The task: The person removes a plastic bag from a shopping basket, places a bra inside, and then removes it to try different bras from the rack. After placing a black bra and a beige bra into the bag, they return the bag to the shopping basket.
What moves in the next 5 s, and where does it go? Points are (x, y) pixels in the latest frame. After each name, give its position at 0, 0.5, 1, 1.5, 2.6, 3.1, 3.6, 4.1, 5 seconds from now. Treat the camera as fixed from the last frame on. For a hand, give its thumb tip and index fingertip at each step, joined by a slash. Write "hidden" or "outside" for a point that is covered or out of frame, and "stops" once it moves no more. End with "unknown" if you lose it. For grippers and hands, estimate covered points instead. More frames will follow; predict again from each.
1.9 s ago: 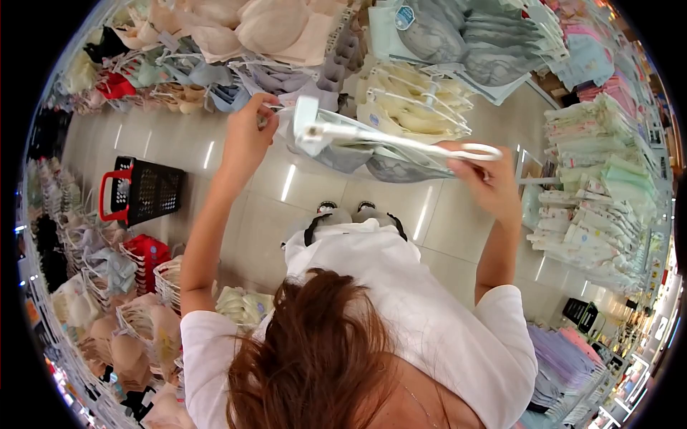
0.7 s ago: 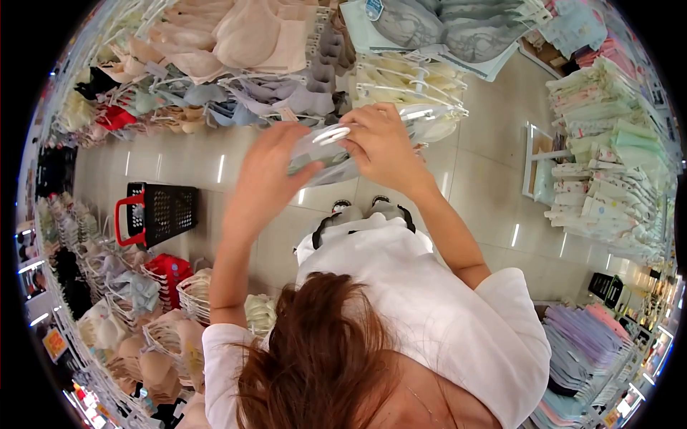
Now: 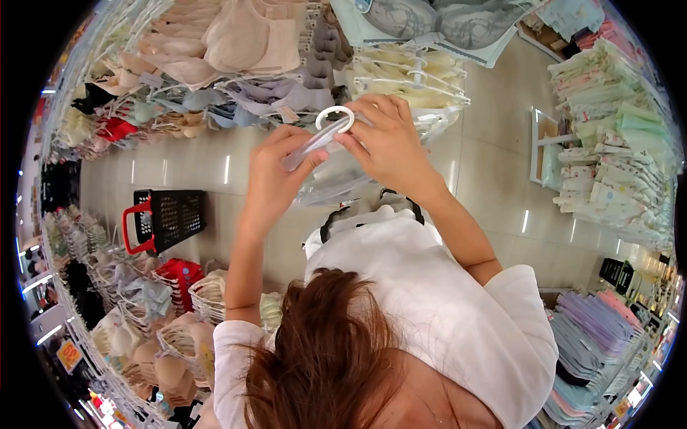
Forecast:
clear and white plastic bag: (343, 172) (340, 176) (339, 183) (342, 184) (351, 169) (324, 197) (280, 179) (207, 196) (143, 190)
grey lace bra on a white hanger: (341, 178) (339, 179) (337, 190) (341, 191) (359, 179) (340, 208) (291, 184) (208, 210) (150, 210)
beige bra on a white hanger: (238, 34) (238, 34) (238, 34) (238, 34) (238, 34) (238, 34) (238, 34) (238, 34) (208, 39)
left hand: (326, 155)/(319, 142) (314, 144)/(310, 140) (312, 146)/(304, 153) (320, 145)/(310, 159) (276, 219)/(274, 183) (269, 253)/(266, 222) (275, 217)/(271, 211) (203, 227)/(192, 220) (138, 215)/(126, 222)
right hand: (340, 137)/(348, 129) (335, 153)/(349, 145) (339, 158)/(352, 151) (343, 164)/(353, 154) (405, 120)/(389, 110) (389, 149)/(373, 151) (322, 144)/(308, 140) (255, 161)/(253, 154) (140, 21)/(154, 14)

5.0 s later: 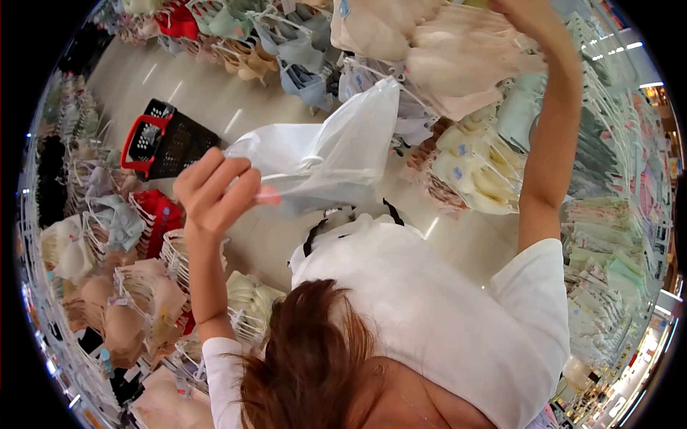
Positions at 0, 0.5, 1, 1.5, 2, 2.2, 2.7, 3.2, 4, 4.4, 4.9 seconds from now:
clear and white plastic bag: (322, 156) (344, 152) (324, 147) (304, 154) (280, 196) (311, 195) (372, 242) (390, 214) (356, 198) (370, 203) (356, 201)
grey lace bra on a white hanger: (320, 192) (333, 185) (315, 184) (292, 193) hidden hidden hidden hidden hidden hidden hidden
beige bra on a white hanger: (413, 27) (298, 26) (197, 96) (144, 135) (201, 107) (214, 124) (337, 109) (335, 87) (361, 187) (310, 132) (319, 159)
left hand: (283, 182)/(249, 176) (310, 164)/(269, 150) (263, 157)/(226, 141) (221, 159)/(177, 148) (173, 198)/(142, 188) (178, 171)/(143, 172) (244, 175)/(192, 167) (298, 156)/(229, 159) (360, 241)/(305, 198) (319, 214)/(290, 188) (326, 196)/(341, 179)

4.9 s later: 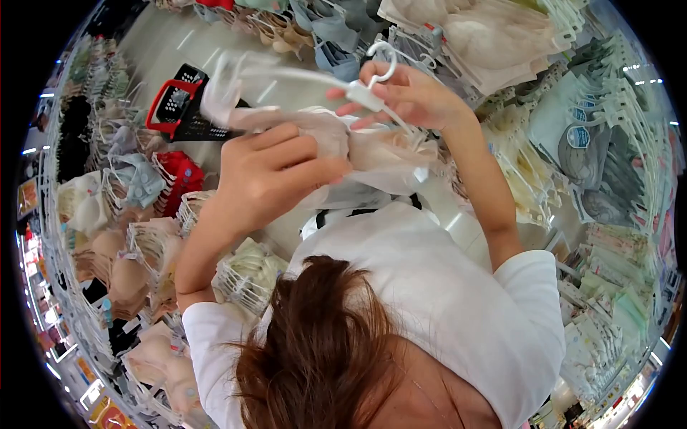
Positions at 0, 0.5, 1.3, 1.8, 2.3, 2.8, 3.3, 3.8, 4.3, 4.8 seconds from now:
clear and white plastic bag: (354, 184) (341, 169) (347, 144) (342, 142) (301, 168) (291, 155) (294, 144) (324, 157) (337, 166) (338, 143)
beige bra on a white hanger: (338, 137) (239, 127) (338, 139) (341, 137) (306, 185) (289, 167) (306, 154) (340, 170) (348, 174) (342, 163)
left hand: (324, 176)/(339, 160) (309, 195)/(332, 182) (249, 186)/(246, 171) (254, 188)/(240, 182) (272, 219)/(248, 184) (231, 189)/(203, 169) (256, 146)/(245, 130) (303, 145)/(301, 139) (302, 136)/(300, 132) (272, 139)/(270, 137)
right hand: (370, 86)/(355, 88) (247, 73)/(227, 94) (387, 94)/(380, 99) (391, 104)/(389, 112) (367, 178)/(337, 162) (350, 163)/(315, 147) (329, 151)/(318, 138) (361, 158)/(333, 139) (346, 164)/(344, 149) (382, 133)/(370, 116)

